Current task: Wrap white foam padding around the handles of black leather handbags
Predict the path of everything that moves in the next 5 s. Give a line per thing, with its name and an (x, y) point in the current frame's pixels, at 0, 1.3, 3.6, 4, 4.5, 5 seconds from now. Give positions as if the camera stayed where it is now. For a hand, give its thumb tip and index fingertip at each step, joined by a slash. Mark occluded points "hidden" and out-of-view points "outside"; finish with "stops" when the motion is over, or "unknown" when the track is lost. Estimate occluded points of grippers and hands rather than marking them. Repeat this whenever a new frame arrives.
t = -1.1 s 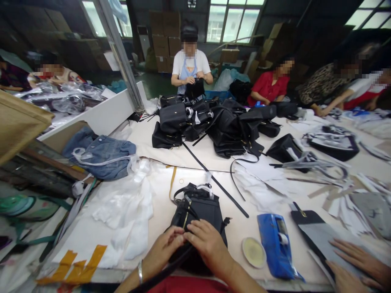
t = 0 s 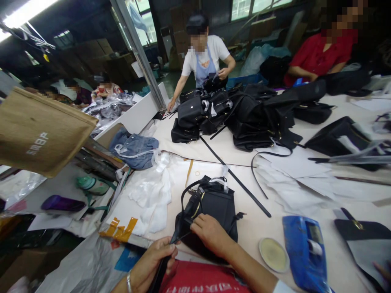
clear plastic strap sleeve: hidden hidden hidden (142, 218) (145, 221) (158, 215)
left hand: (175, 246)/(176, 246) (178, 193)/(181, 198) (151, 222)/(150, 218) (139, 215)/(142, 216) (136, 216)/(138, 217) (159, 213)/(160, 214)
right hand: (195, 232)/(195, 232) (191, 188)/(190, 189) unknown

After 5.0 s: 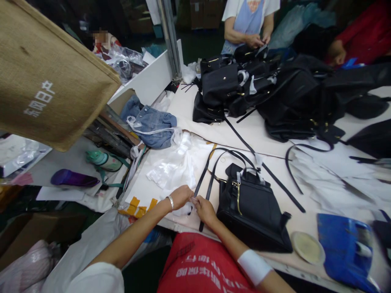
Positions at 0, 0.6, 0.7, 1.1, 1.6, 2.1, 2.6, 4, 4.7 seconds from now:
black leather handbag with gold zipper: (253, 210) (253, 210) (253, 210) (253, 210) (249, 207) (247, 204) (247, 204) (256, 198) (256, 194)
clear plastic strap sleeve: (191, 202) (190, 209) (190, 206) (186, 199) (191, 192) (187, 192) (187, 191) (210, 160) (215, 162)
left hand: (192, 200)/(193, 202) (187, 214)/(192, 210) (189, 210)/(191, 207) (185, 192)/(183, 194) (184, 189)/(183, 190) (185, 189)/(186, 188) (188, 182)/(190, 187) (212, 152)/(214, 154) (218, 153)/(217, 155)
right hand: (195, 201)/(194, 204) (192, 209)/(193, 216) (192, 205)/(191, 213) (193, 199)/(197, 197) (199, 186)/(200, 189) (203, 177)/(203, 180) (198, 180)/(201, 184) (238, 156)/(238, 154) (227, 152)/(224, 152)

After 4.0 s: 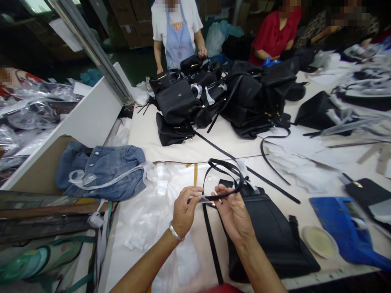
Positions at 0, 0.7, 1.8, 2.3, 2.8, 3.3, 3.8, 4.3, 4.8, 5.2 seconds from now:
black leather handbag with gold zipper: (269, 234) (266, 229) (259, 234) (256, 237) (256, 237) (256, 237) (256, 237) (256, 237) (256, 237) (254, 245)
clear plastic strap sleeve: (199, 199) (204, 194) (186, 202) stops
clear plastic strap sleeve: hidden hidden hidden (154, 269) (162, 265) (167, 255) (169, 255) (184, 269) (172, 252) (174, 245)
left hand: (198, 199)/(202, 200) (205, 190)/(205, 193) (158, 258)/(155, 253) (148, 260)/(146, 271) (157, 261)/(153, 255) (160, 256)/(166, 244) (160, 264)/(162, 253) (183, 273)/(183, 266) (171, 252)/(172, 252) (172, 246)/(172, 246)
right hand: (230, 195)/(229, 190) (214, 187)/(211, 186) (202, 192)/(208, 186) (161, 271)/(168, 270) (170, 265)/(171, 258) (173, 260)/(175, 268) (177, 255)/(178, 256) (187, 263)/(190, 279) (215, 259)/(210, 242) (199, 246)/(201, 245)

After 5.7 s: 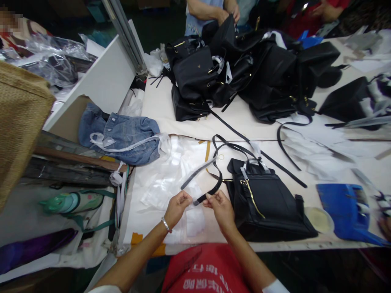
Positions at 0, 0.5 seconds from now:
right hand: (208, 196)/(209, 198) (211, 190)/(207, 189)

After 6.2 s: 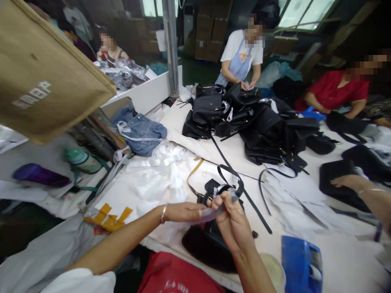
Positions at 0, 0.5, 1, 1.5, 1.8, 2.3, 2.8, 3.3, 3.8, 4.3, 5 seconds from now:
black leather handbag with gold zipper: (214, 240) (239, 249) (237, 251) (227, 238) (223, 228) (217, 220) (231, 228) (237, 228) (232, 221) stops
clear plastic strap sleeve: (208, 213) (159, 277) (150, 271) (151, 257) (154, 232) (164, 219) (180, 224) (201, 218) (213, 205) (216, 197) (219, 192)
clear plastic strap sleeve: (209, 216) (160, 289) (154, 269) (154, 256) (156, 232) (165, 220) (181, 226) (202, 220) (214, 206) (217, 199) (220, 194)
left hand: (202, 214)/(203, 210) (164, 273)/(175, 252) (150, 267)/(155, 273) (162, 235)/(165, 245) (158, 222)/(159, 227) (168, 209)/(167, 214) (176, 220)/(173, 226) (203, 211)/(200, 215) (213, 200)/(211, 203) (216, 194)/(214, 197) (219, 189)/(217, 191)
right hand: (229, 198)/(225, 197) (179, 237)/(171, 236) (190, 219)/(183, 214) (177, 221)/(172, 217) (188, 197)/(185, 195) (191, 197)/(189, 194) (201, 204)/(195, 202) (215, 204)/(208, 203) (224, 193)/(217, 193) (228, 192)/(225, 193) (233, 192)/(228, 187)

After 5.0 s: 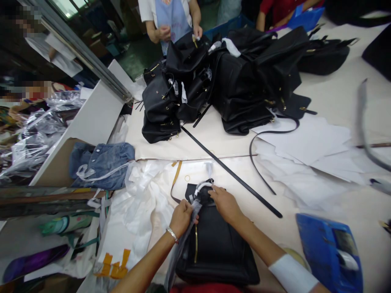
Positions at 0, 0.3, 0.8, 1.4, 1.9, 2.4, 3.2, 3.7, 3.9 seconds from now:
black leather handbag with gold zipper: (215, 243) (216, 240) (217, 237) (218, 237) (219, 239) (217, 239) (206, 261) (222, 243) (229, 232)
clear plastic strap sleeve: (194, 210) (201, 200) (198, 204) (198, 201) (208, 197) (190, 226) (178, 233) (189, 199) (198, 193)
clear plastic strap sleeve: (195, 212) (202, 202) (199, 206) (199, 202) (209, 198) (192, 228) (180, 236) (193, 201) (201, 195)
left hand: (193, 206)/(192, 210) (198, 199)/(197, 202) (197, 203)/(195, 206) (196, 199)/(195, 203) (206, 197)/(205, 198) (208, 192)/(208, 198) (163, 262)/(167, 269) (194, 220)/(192, 227) (200, 203)/(198, 209)
right hand: (213, 199)/(207, 195) (213, 201)/(208, 200) (206, 192)/(198, 189) (209, 191)/(205, 189) (214, 197)/(208, 193) (191, 230)/(192, 220) (205, 199)/(205, 199) (238, 217)/(245, 204) (252, 213)/(259, 203)

